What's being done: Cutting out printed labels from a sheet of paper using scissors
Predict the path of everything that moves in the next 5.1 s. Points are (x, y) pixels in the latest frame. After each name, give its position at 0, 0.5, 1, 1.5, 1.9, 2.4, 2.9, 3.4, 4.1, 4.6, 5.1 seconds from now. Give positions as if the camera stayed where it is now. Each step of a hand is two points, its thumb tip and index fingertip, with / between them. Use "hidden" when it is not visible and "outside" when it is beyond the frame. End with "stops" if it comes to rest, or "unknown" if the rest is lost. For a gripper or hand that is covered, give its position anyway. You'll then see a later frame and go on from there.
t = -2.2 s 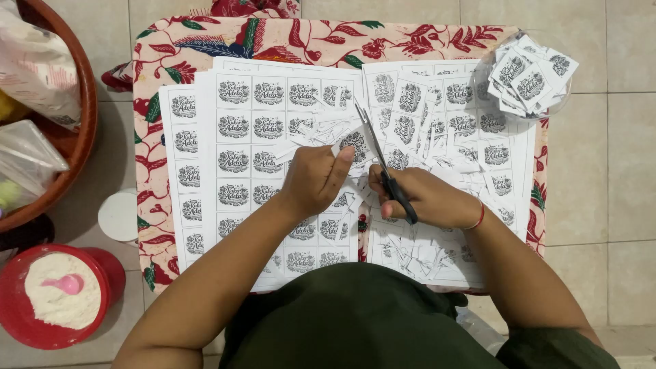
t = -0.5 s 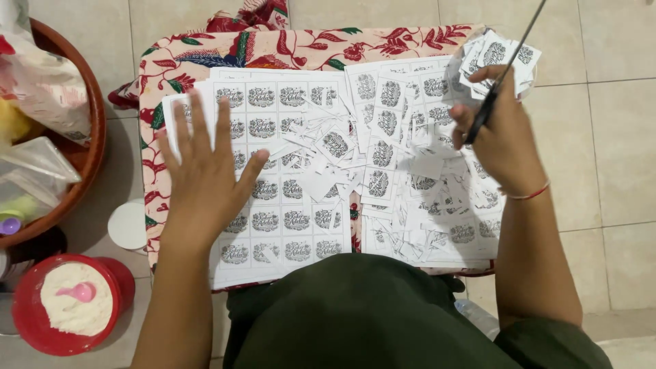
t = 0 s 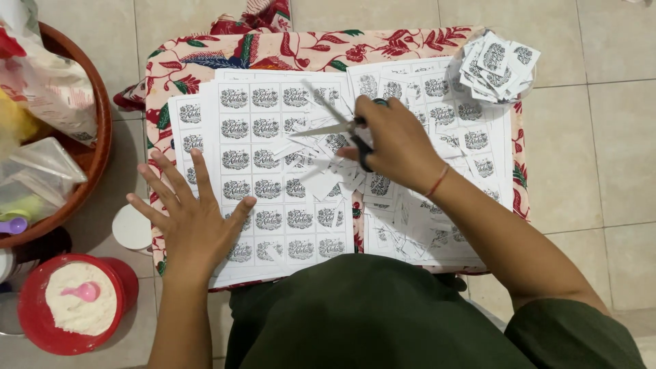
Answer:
black-handled scissors: (350, 126) (333, 131) (441, 108) (391, 184) (389, 183) (389, 182) (390, 180) (390, 180) (392, 179) (392, 178) (424, 141)
small printed paper label: (337, 144) (337, 144) (361, 143) (355, 142) (356, 147) (358, 146) (359, 147) (360, 147) (361, 147) (363, 146) (376, 153)
left hand: (254, 197)/(192, 148) (279, 189)/(260, 197) (355, 172)/(323, 170) (349, 155)/(326, 194) (348, 157)/(325, 196) (351, 155)/(326, 196) (351, 155)/(326, 196) (352, 157)/(329, 197) (354, 157)/(331, 199) (353, 156)/(333, 197) (364, 163)/(342, 189)
right hand: (337, 157)/(356, 132) (339, 151)/(340, 130) (374, 146)/(411, 127) (381, 221)/(373, 199) (376, 227)/(376, 213) (374, 223)/(376, 214) (374, 221)/(375, 213) (374, 221)/(376, 212) (374, 219)/(377, 209) (373, 219)/(382, 215) (388, 154)/(388, 129)

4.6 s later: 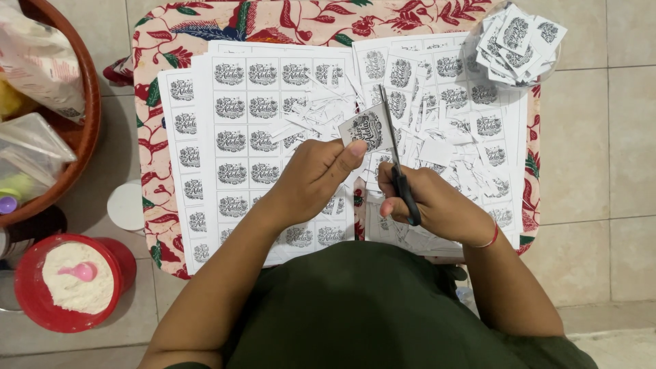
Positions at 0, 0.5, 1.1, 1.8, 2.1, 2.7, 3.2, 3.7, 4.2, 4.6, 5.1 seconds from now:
black-handled scissors: (397, 165) (433, 126) (439, 123) (422, 146) (394, 173) (396, 174) (397, 172) (404, 162) (600, 22) (421, 93) (316, 166)
small printed paper label: (366, 130) (380, 138) (372, 130) (368, 149) (368, 152) (370, 157) (374, 158) (373, 154) (562, 11) (507, 39) (507, 39)
small printed paper label: hidden hidden hidden hidden hidden hidden hidden hidden (321, 172) (321, 172) (334, 169)
left hand: (355, 141)/(333, 185) (367, 149)/(343, 176) (371, 154)/(340, 172) (359, 134)/(338, 171) (356, 137)/(337, 172) (358, 141)/(343, 176) (360, 148)/(372, 157) (362, 147)/(356, 171) (303, 128)/(287, 142) (268, 109)/(258, 127) (267, 109)/(258, 123)
right hand: (374, 209)/(384, 204) (393, 140)/(394, 112) (382, 135)/(387, 138) (396, 169)/(380, 147) (382, 216)/(374, 199) (382, 213)/(383, 204) (381, 209)/(382, 202) (378, 200)/(385, 198) (551, 16)/(570, 37) (397, 126)/(416, 95) (313, 189)/(335, 162)

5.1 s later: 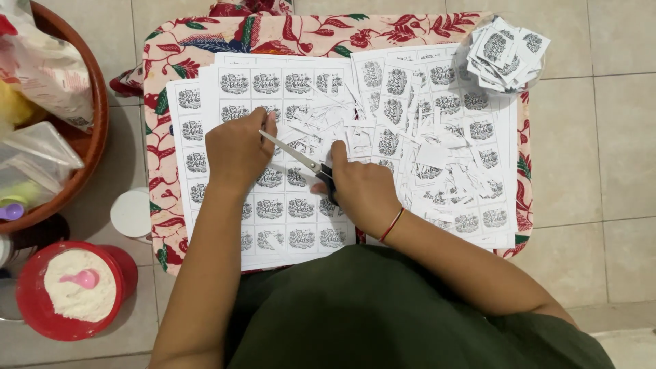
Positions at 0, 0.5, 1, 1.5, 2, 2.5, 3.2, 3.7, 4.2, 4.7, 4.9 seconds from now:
black-handled scissors: (319, 169) (330, 156) (399, 208) (439, 156) (397, 190) (395, 192) (396, 193) (396, 193) (397, 192) (396, 190) (395, 187)
small printed paper label: (336, 172) (352, 167) (371, 162) (359, 157) (360, 162) (360, 159) (363, 161) stops
left hand: (271, 115)/(262, 129) (272, 115)/(263, 131) (348, 168)/(336, 183) (348, 161)/(319, 196) (352, 164)/(318, 197) (351, 162)/(318, 197) (352, 165)/(321, 196) stops
right hand: (316, 191)/(336, 165) (324, 177)/(327, 166) (392, 161)/(379, 158) (432, 192)/(407, 152) (390, 231)/(367, 206) (393, 240)/(364, 207) (390, 236)/(364, 206) (388, 237)/(369, 212) (389, 235)/(376, 217) (380, 232)/(381, 219) (377, 233)/(384, 225)

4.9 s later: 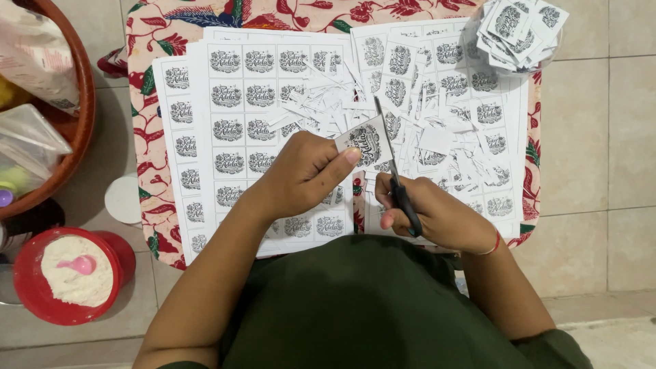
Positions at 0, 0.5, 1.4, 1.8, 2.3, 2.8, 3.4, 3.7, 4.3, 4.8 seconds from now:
black-handled scissors: (395, 174) (533, 72) (405, 42) (396, 36) (527, 19) (509, 81) (410, 160) (396, 167) stops
small printed paper label: (364, 144) (487, 46) (513, 18) stops
strip of four printed labels: (394, 107) (394, 107) (394, 107) (391, 106) (404, 64) (377, 152) (316, 148) (306, 152) (299, 151) (299, 146)
left hand: (354, 150)/(317, 183) (330, 139)/(312, 167) (262, 108)/(255, 131) (263, 107)/(255, 131) (310, 134)/(287, 155) (390, 166)/(349, 163) (353, 123)/(348, 169) (346, 150)/(359, 124) (348, 154)/(360, 136) (360, 157)/(359, 140)
right hand: (375, 223)/(383, 214) (477, 95)/(484, 110) (384, 71)/(420, 37) (383, 67)/(416, 35) (460, 38)/(471, 26) (443, 92)/(457, 91) (396, 193)/(378, 165) (385, 202)/(380, 202) (377, 200)/(370, 189) (380, 200)/(373, 188)

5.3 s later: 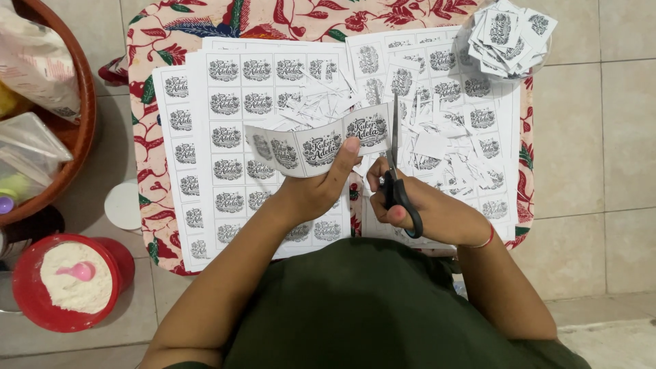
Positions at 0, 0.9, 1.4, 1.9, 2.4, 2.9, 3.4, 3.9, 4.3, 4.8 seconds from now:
left hand: (359, 162)/(358, 146) (357, 161)/(357, 149) (357, 161)/(357, 151) (358, 160)/(358, 151) (359, 158)/(359, 152) (359, 158)/(359, 153) (359, 157)/(360, 155) stops
right hand: (393, 209)/(390, 216) (382, 205)/(371, 192) stops

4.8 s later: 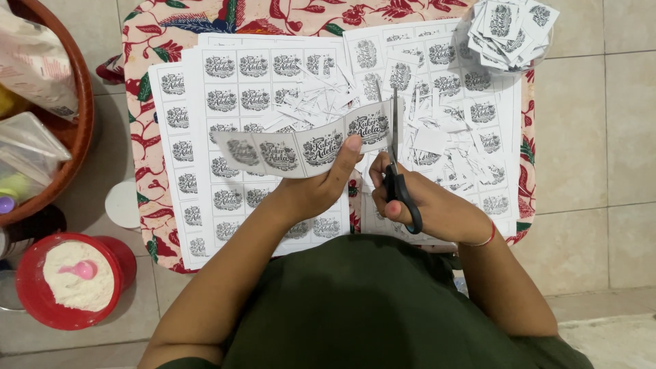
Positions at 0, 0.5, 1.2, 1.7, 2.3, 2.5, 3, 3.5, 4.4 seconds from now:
black-handled scissors: (395, 166) (395, 166) (393, 164) (394, 164) (392, 163) (399, 157) (459, 121) (390, 177) (384, 164)
strip of four printed labels: (299, 154) (301, 152) (300, 153) (300, 153) (298, 152) (298, 153) (324, 145) (315, 139) (334, 143)
left hand: (358, 151)/(360, 155) (360, 148)/(362, 156) (360, 146)/(362, 158) (361, 149)/(361, 152) (366, 150)/(361, 136) (367, 151)/(361, 132) (343, 156)/(344, 134) (326, 153)/(332, 128) (355, 135)/(353, 176)
right hand: (378, 203)/(370, 189) (378, 201)/(372, 190) (383, 200)/(392, 208) (371, 202)/(376, 197) (366, 201)/(377, 199) (372, 187)/(375, 190) (408, 140)/(413, 130) (384, 218)/(363, 187) (368, 202)/(366, 195)

